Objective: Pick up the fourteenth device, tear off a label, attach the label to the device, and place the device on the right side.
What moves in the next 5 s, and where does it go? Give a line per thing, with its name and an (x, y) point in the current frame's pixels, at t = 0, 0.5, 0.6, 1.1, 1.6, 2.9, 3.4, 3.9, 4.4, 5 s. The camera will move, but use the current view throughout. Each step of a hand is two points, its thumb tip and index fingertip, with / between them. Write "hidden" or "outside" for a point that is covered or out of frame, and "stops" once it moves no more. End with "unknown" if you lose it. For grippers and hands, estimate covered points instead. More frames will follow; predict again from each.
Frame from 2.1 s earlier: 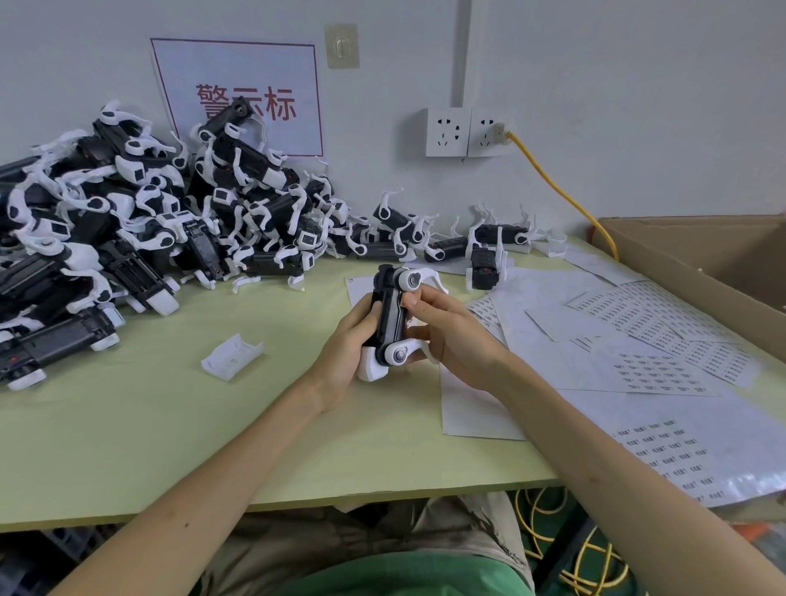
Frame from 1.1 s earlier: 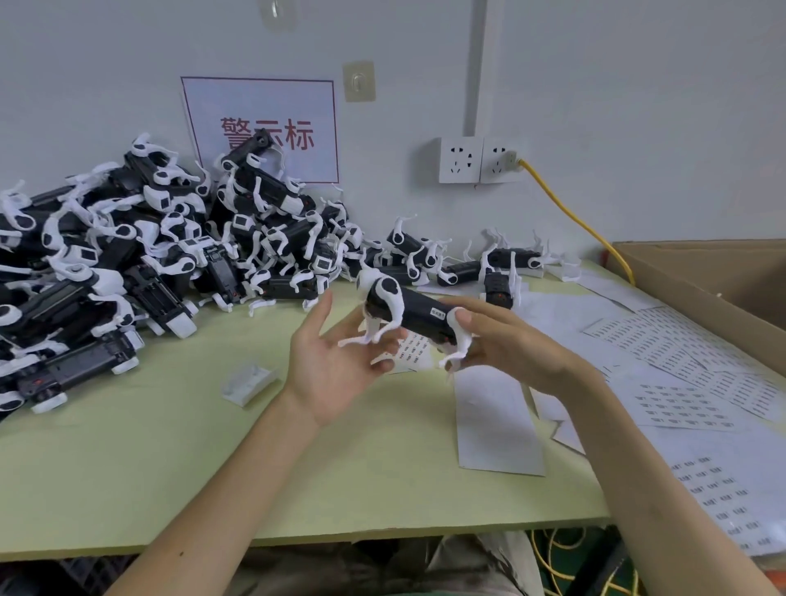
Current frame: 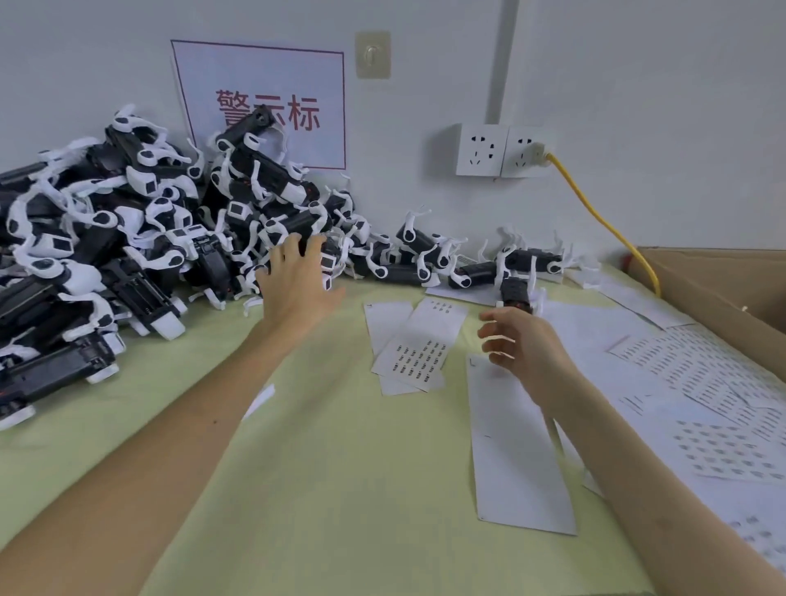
black and white robot dog: (319, 253) (328, 234) (329, 228) (318, 255) (354, 263) (362, 344) (414, 339) (468, 301) (433, 335) (439, 345)
black and white robot dog: hidden hidden hidden (319, 304) (253, 281) (285, 335) stops
left hand: (342, 287)/(317, 241) (347, 259)/(318, 200) (343, 254)/(316, 214) (338, 287)/(301, 268) (380, 288)/(329, 278) (341, 285)/(335, 322) (374, 298)/(377, 323) (393, 327)/(407, 364) (417, 328)/(428, 360) (434, 351)/(445, 359)
right hand: (492, 318)/(480, 322) (501, 325)/(486, 331) (502, 325)/(485, 333) (501, 324)/(485, 331) (498, 331)/(483, 339) (438, 334)/(434, 336) (437, 348)/(427, 337) (488, 302)/(459, 309) (437, 347)/(426, 333) (451, 328)/(445, 350)

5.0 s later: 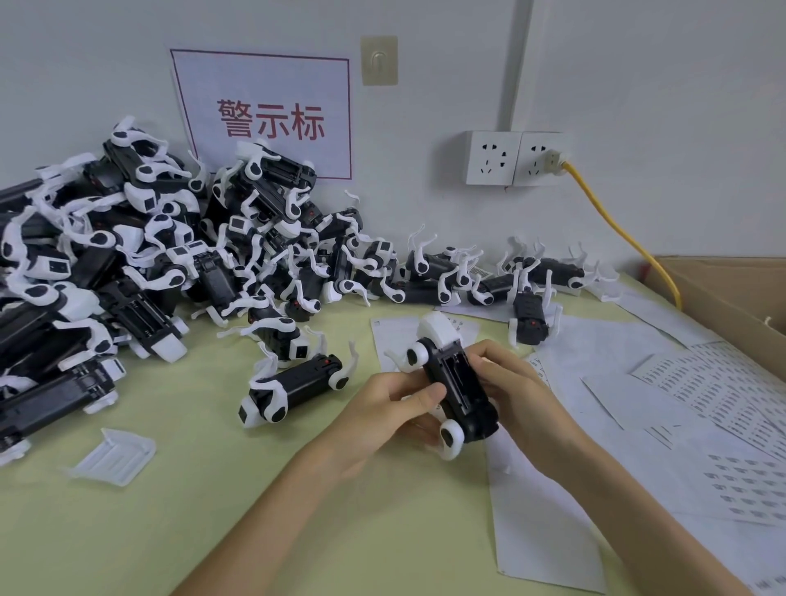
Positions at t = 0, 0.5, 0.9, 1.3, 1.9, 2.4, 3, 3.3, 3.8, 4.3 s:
black and white robot dog: (454, 381) (425, 361) (364, 335) (345, 348) (367, 356) (389, 369) (396, 372) (394, 372) (391, 372) (386, 370)
white label sheet: (439, 344) (439, 344) (438, 364) (451, 345) (433, 352) (443, 359) (442, 377) (441, 378) (450, 365) (447, 367)
left hand: (449, 384)/(460, 391) (433, 363)/(443, 376) (371, 327)/(398, 332) (390, 344)/(384, 351) (417, 368)/(397, 358) (436, 385)/(423, 382) (435, 390)/(425, 388) (433, 388)/(424, 378) (438, 383)/(421, 378) (430, 383)/(420, 378)
right hand: (466, 356)/(460, 379) (461, 357)/(453, 338) (429, 415)/(434, 358) (463, 367)/(461, 345) (444, 381)/(447, 356) (435, 384)/(442, 370) (448, 388)/(447, 398) (449, 380)/(443, 388) (441, 390)/(443, 390) (441, 385)/(448, 373)

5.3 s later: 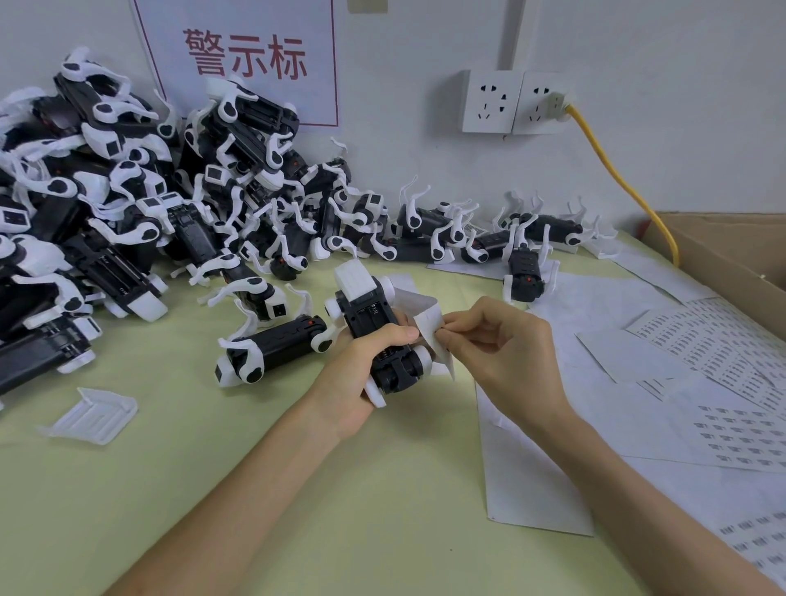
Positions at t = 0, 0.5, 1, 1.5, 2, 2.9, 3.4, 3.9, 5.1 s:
black and white robot dog: (375, 327) (363, 315) (388, 330) (391, 332) (390, 334) (386, 330) (387, 313) (459, 274) (431, 337)
white label sheet: (424, 320) (406, 290) (447, 308) stops
small printed label: hidden hidden (446, 319) (450, 325) (449, 319) (446, 318) (446, 275) hidden (459, 313)
left hand: (419, 337)/(409, 336) (409, 319)/(401, 318) (428, 341)/(415, 348) (434, 345)/(424, 350) (435, 344)/(432, 349) (426, 336)/(415, 328) (384, 291)/(414, 299) (406, 353)/(427, 348) (427, 318)/(418, 288)
right hand: (442, 341)/(452, 343) (439, 341)/(444, 342) (457, 330)/(449, 323) (462, 323)/(452, 320) (453, 320)/(451, 324) (451, 326)/(451, 321) (403, 371)/(439, 277) (501, 289)/(521, 254) (462, 313)/(464, 329)

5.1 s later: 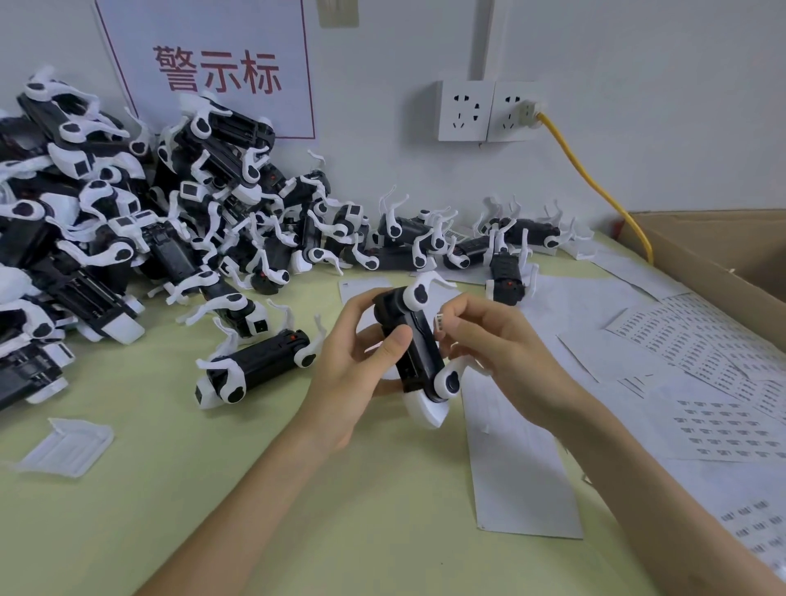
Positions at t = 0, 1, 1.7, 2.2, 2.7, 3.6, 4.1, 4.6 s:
black and white robot dog: (414, 347) (416, 352) (418, 351) (420, 366) (408, 374) (398, 380) (404, 412) (654, 217)
small printed label: (440, 322) (429, 331) (426, 330) (432, 335) (418, 345) (418, 363) (417, 373) hidden
left hand: (409, 329)/(399, 298) (422, 343)/(402, 303) (418, 340)/(403, 300) (416, 336)/(426, 304) (419, 351)/(435, 331) (408, 334)/(442, 350) (384, 310)/(469, 358) (354, 330)/(340, 298)
right hand: (443, 322)/(446, 337) (431, 326)/(435, 342) (432, 328)/(458, 343) (432, 331)/(434, 337) (424, 338)/(429, 347) (468, 319)/(458, 314) (446, 382)/(425, 373) (636, 282)/(605, 259)

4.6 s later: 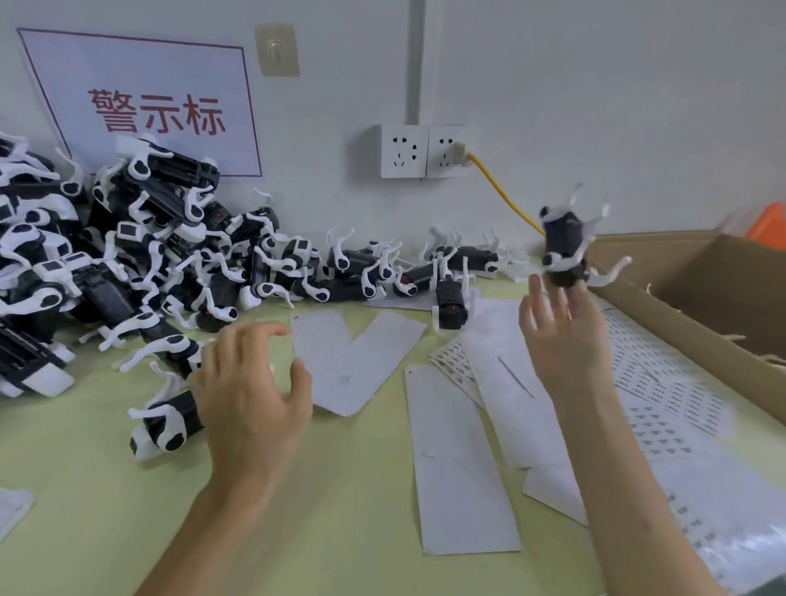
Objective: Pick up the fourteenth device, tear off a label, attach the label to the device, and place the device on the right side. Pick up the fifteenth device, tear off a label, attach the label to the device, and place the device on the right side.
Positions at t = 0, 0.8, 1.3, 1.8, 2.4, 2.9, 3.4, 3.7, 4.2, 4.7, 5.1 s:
black and white robot dog: (176, 418) (314, 397) (380, 320) (330, 351) (370, 369) (367, 368) (287, 333) (273, 334) (252, 346) (277, 361) (305, 379)
white label sheet: (375, 356) (375, 356) (375, 356) (375, 356) (375, 356) (375, 356) (375, 356) (375, 356) (369, 329) (350, 378) (358, 370)
left hand: (298, 366)/(284, 335) (384, 407)/(396, 406) (386, 399)/(404, 372) (333, 355)/(375, 386) (384, 395)/(390, 365) (385, 398)/(391, 375) (314, 348)/(319, 372) (304, 344)/(306, 360) (304, 342)/(304, 350) (332, 363)/(343, 362) (350, 380)/(366, 349)
right hand: (558, 303)/(531, 284) (375, 345)/(338, 383) (415, 322)/(400, 317) (385, 358)/(376, 356) (370, 366)/(376, 345) (388, 351)/(394, 359) (405, 344)/(385, 338) (378, 395)/(373, 352) (390, 390)/(366, 377) (405, 337)/(396, 318) (376, 357)/(374, 331)

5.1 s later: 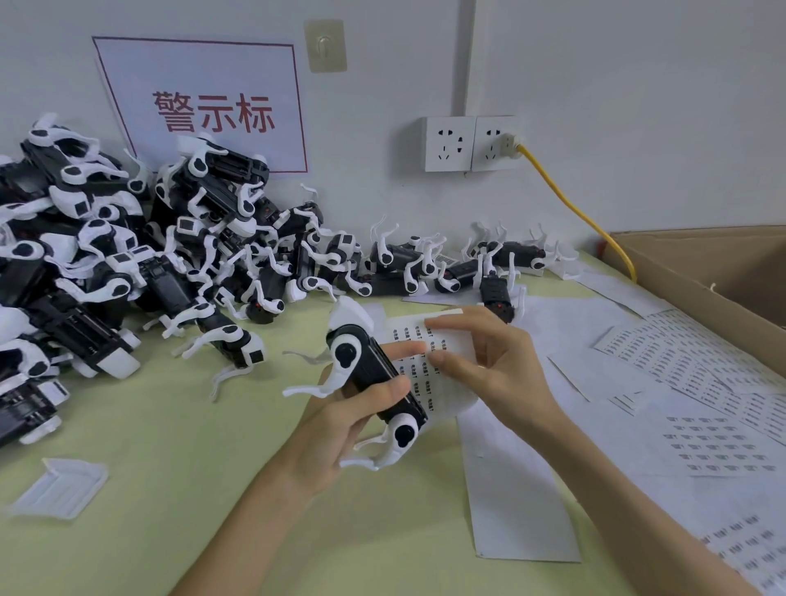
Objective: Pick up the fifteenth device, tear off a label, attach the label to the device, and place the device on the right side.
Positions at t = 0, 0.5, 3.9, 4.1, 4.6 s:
black and white robot dog: (372, 372) (376, 374) (372, 364) (348, 351) (394, 325)
white label sheet: (432, 366) (432, 381) (427, 456) stops
small printed label: hidden hidden (421, 316) (397, 330) (453, 307)
left hand: (405, 376)/(418, 344) (419, 390)/(420, 348) (433, 333)/(401, 316) (349, 325)/(360, 293) (428, 393)/(413, 356)
right hand: (427, 353)/(425, 326) (425, 358)/(431, 349) (421, 354)/(416, 322) (394, 396)/(391, 331) (452, 337)/(445, 311)

